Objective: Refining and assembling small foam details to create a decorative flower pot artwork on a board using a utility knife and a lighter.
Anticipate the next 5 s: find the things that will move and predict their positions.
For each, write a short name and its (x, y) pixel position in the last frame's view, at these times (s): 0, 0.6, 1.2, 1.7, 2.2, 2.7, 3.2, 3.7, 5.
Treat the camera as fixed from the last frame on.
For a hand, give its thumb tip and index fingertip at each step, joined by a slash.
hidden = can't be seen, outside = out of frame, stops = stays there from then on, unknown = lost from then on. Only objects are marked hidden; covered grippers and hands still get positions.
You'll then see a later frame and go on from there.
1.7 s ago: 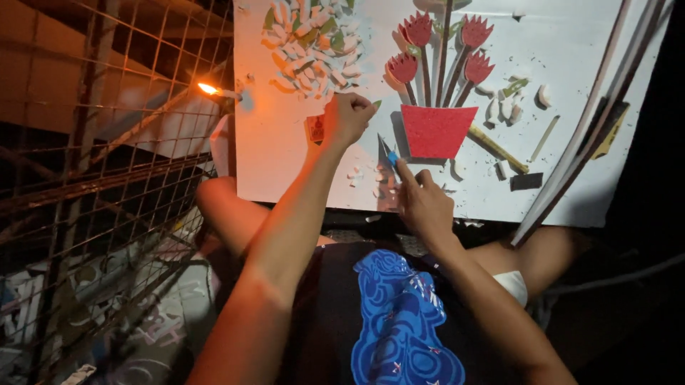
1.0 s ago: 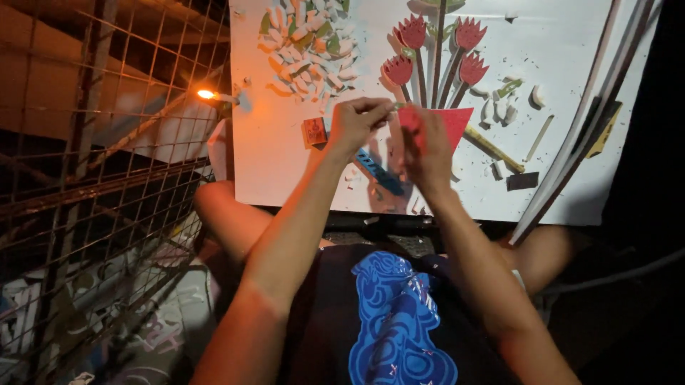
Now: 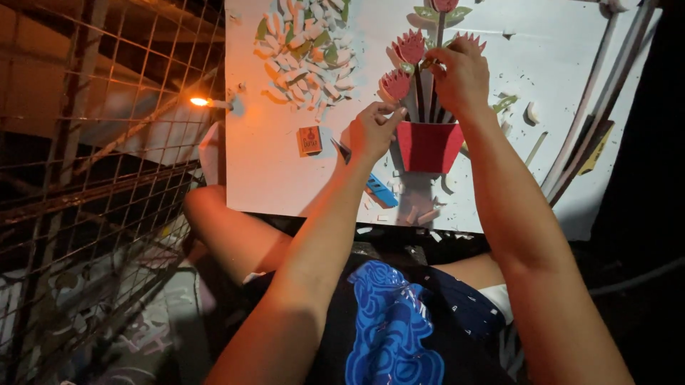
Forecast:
small green foam leaf: (426, 63) (426, 64) (426, 65) (434, 70) (420, 134) (431, 125) (378, 125) (381, 112) (371, 102)
thin translucent glue stick: (536, 148) (536, 148) (536, 148) (536, 148) (536, 148) (536, 148) (546, 150) (556, 152) (240, 115)
left hand: (402, 112)/(396, 113) (403, 110)/(395, 112) (404, 111)/(396, 113) (402, 108)/(396, 115) (404, 71)/(406, 63) (404, 106)/(403, 99) (380, 118)/(374, 113) (381, 114)/(379, 108) (374, 106)/(371, 101)
right hand: (435, 67)/(430, 56) (435, 68)/(426, 55) (436, 69)/(427, 55) (441, 80)/(438, 65) (422, 139)/(425, 128) (427, 132)/(433, 124) (528, 145)/(542, 139) (545, 160)/(555, 158) (266, 131)/(268, 128)

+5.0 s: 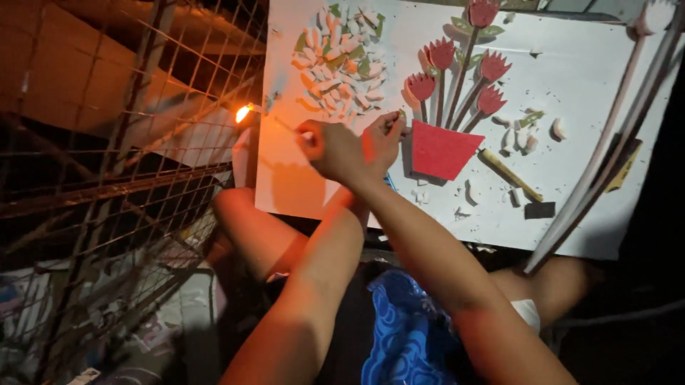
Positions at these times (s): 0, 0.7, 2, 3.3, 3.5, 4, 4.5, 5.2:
small green foam leaf: (401, 114) (402, 112) (406, 114) (412, 113) (410, 114) (410, 115) (409, 110) (449, 119)
thin translucent glue stick: (280, 122) (258, 118) (259, 123) (422, 111) (448, 118) (513, 136) (576, 152) (563, 173)
left hand: (405, 118)/(400, 114) (407, 117)/(401, 113) (409, 117)/(404, 113) (406, 120)/(408, 113) (406, 120)/(406, 113) (409, 118)/(406, 112) (407, 117)/(406, 110) (451, 121)/(443, 115)
right hand: (305, 138)/(305, 135) (274, 129)/(275, 130) (281, 128)/(279, 124) (431, 111)/(428, 105) (424, 111)/(427, 111) (432, 109)/(432, 120) (572, 160)/(575, 158) (471, 137)/(482, 124)

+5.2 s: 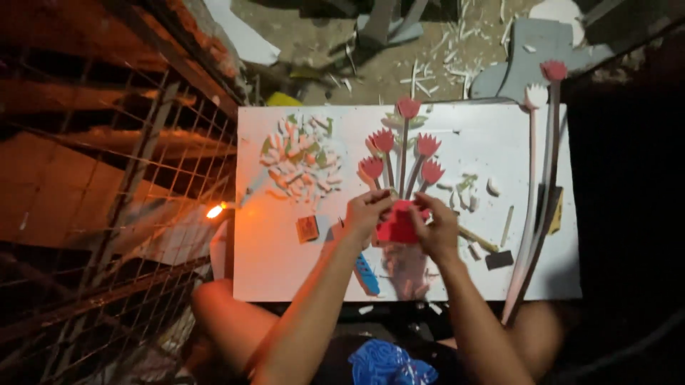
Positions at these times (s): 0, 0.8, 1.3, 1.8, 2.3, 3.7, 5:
small green foam leaf: (393, 195) (404, 184) (400, 174) (386, 158) (384, 155) (384, 155) hidden
left hand: (393, 196)/(388, 192) (381, 190)/(377, 193) (386, 198)/(378, 198) (385, 194)/(376, 185) (385, 184)/(374, 183) (385, 191)/(377, 182) (366, 165)/(367, 154)
right hand: (411, 207)/(417, 196) (400, 185)/(406, 174) (399, 180)/(400, 170) (390, 161)/(385, 156) (389, 156)/(386, 152) (386, 164)/(385, 151) outside

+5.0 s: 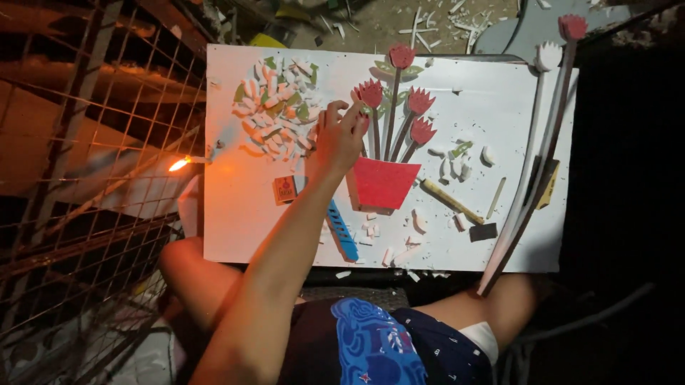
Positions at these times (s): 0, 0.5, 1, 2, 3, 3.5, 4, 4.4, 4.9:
small green foam leaf: hidden hidden hidden hidden hidden hidden hidden (407, 194) (392, 201)
left hand: (361, 119)/(362, 106) (362, 167)/(349, 159) (364, 167)/(357, 161) (361, 164)/(356, 163) (383, 241)/(377, 215) (367, 272)/(368, 259) (361, 213)/(350, 198) (375, 205)/(368, 185) (367, 202)/(361, 190)
right hand: outside/(385, 375) (383, 285)/(382, 273) outside (452, 151)/(457, 145) (417, 248)/(413, 243) (404, 252)/(399, 248) (419, 226)/(410, 232) (412, 201)/(405, 202) (403, 202)/(386, 205)

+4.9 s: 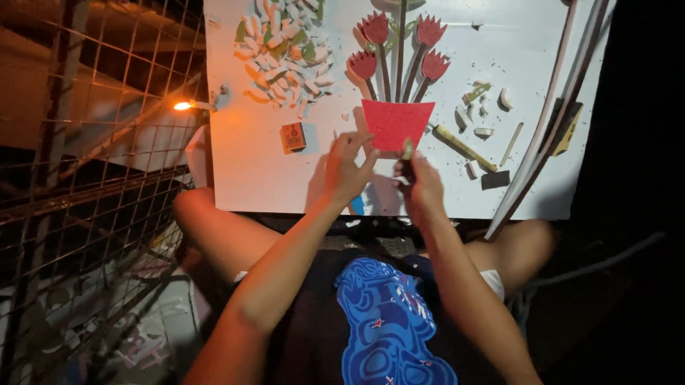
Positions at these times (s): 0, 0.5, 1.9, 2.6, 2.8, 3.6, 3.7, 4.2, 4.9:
blue utility knife: (356, 203) (356, 203) (353, 180) (404, 160) (412, 161) (414, 180) (417, 181) (422, 184) (433, 144)
small green foam leaf: (407, 149) (377, 157) (355, 134) (363, 127) (374, 117) (407, 58) (413, 55) (419, 44) (401, 141)
left hand: (379, 150)/(373, 137) (379, 156)/(376, 151) (350, 136)/(346, 120) (364, 132)/(356, 127) (374, 122)/(367, 116) (413, 66)/(408, 46) (415, 61)/(411, 43) (421, 53)/(418, 36) (395, 140)/(398, 120)
right hand: (419, 150)/(400, 152) (387, 154)/(377, 163) (351, 196)/(363, 173) (405, 176)/(398, 176) (408, 176)/(404, 174) (402, 195)/(404, 190) (403, 197)/(406, 191) (418, 202)/(410, 197) (405, 148)/(409, 142)

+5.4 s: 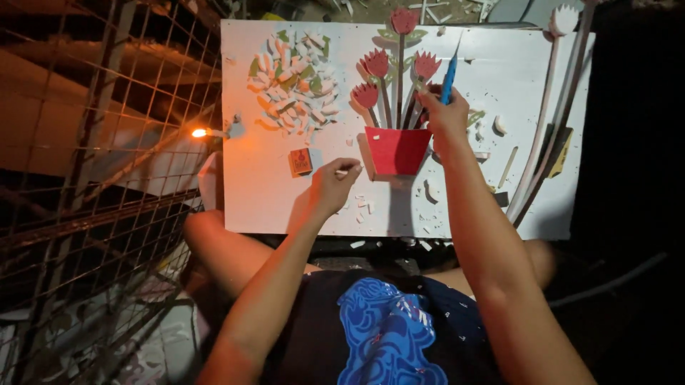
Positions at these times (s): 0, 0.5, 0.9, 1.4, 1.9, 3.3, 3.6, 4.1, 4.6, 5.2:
blue utility knife: (448, 80) (401, 131) (386, 164) (373, 188) (366, 184) (363, 181) stops
small green foam leaf: (421, 88) (370, 137) (351, 159) (347, 153) stops
left hand: (360, 170)/(358, 165) (373, 145)/(362, 135) (351, 159)/(344, 148) (348, 155)/(342, 145) stops
right hand: (423, 91)/(429, 90) (375, 140)/(383, 138) (377, 179)/(379, 175) (371, 204)/(376, 183) (367, 203)/(370, 179) (363, 197)/(363, 174) stops

